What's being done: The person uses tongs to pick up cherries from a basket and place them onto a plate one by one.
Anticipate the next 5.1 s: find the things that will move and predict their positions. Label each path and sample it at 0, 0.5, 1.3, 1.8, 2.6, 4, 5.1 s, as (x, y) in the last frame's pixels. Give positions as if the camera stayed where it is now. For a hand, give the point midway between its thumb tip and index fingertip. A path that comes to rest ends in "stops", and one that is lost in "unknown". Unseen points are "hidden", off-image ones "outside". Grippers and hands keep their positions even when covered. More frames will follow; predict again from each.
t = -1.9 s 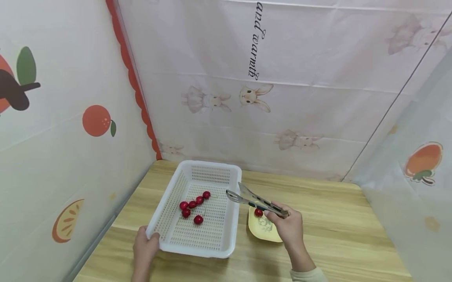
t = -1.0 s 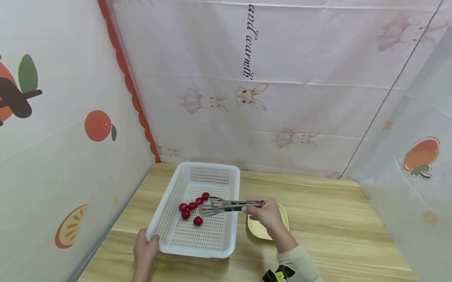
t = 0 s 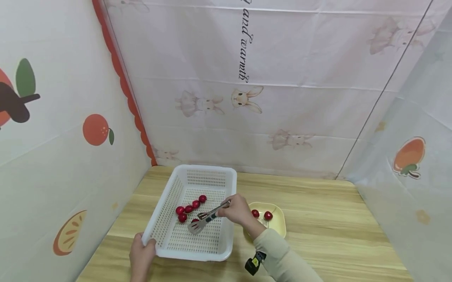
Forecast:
metal tongs: (210, 216) (206, 218) (204, 218) (204, 215) (211, 214) (250, 209) (277, 219)
red cherry: (196, 222) (196, 222) (197, 221) (197, 217) (198, 213) (227, 201) (255, 206)
right hand: (215, 211) (214, 219) (215, 216) (215, 214) (222, 217) (260, 218) (285, 230)

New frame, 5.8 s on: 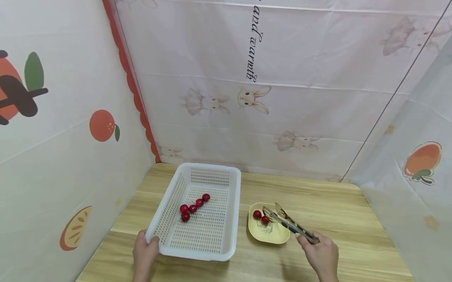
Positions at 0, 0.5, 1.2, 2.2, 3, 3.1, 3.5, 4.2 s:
metal tongs: (290, 222) (289, 221) (281, 212) (259, 202) (241, 190) (238, 191) (231, 189) (221, 191)
right hand: (297, 236) (295, 229) (291, 218) (271, 207) (249, 192) (246, 192) (238, 189) (226, 189)

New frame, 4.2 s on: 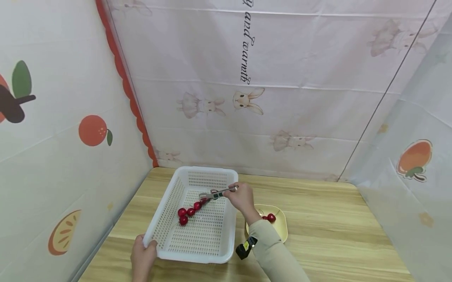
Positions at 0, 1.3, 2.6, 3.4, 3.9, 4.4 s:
metal tongs: (218, 193) (213, 196) (220, 197) (238, 202) (252, 208) (272, 212)
red cherry: (203, 201) (207, 197) (207, 195) (221, 195) (232, 196) (250, 197)
right hand: (223, 190) (216, 192) (225, 196) (245, 206) (260, 212) (279, 217)

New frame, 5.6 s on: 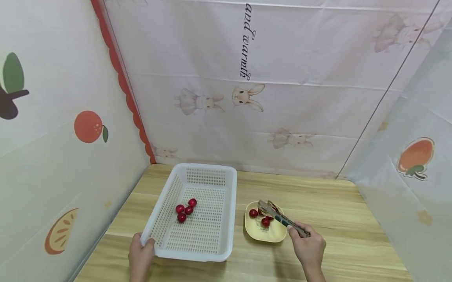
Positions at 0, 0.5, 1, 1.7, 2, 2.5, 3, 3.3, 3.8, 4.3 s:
metal tongs: (282, 219) (282, 214) (274, 205) (250, 199) (243, 197) (234, 195) (225, 194) (219, 188) (206, 194) (204, 199)
right hand: (289, 224) (289, 219) (281, 211) (259, 205) (254, 203) (242, 197) (231, 191) (224, 186) (212, 190) (207, 194)

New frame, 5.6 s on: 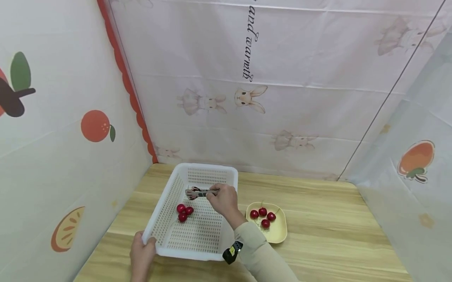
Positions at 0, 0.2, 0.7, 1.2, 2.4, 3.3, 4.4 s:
metal tongs: (202, 193) (206, 196) (214, 202) (229, 205) (269, 209) (280, 228) (280, 212)
red cherry: (193, 192) (196, 194) (200, 199) (212, 198) (248, 194) (259, 216) (258, 222)
right hand: (207, 192) (211, 194) (220, 202) (236, 208) (278, 215) (287, 232) (287, 218)

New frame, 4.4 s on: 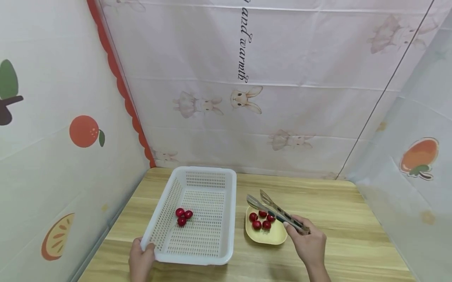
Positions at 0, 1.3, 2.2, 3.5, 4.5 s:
metal tongs: (278, 214) (241, 199) (224, 195) (199, 199) (191, 206)
right hand: (286, 220) (250, 202) (231, 195) (204, 196) (194, 203)

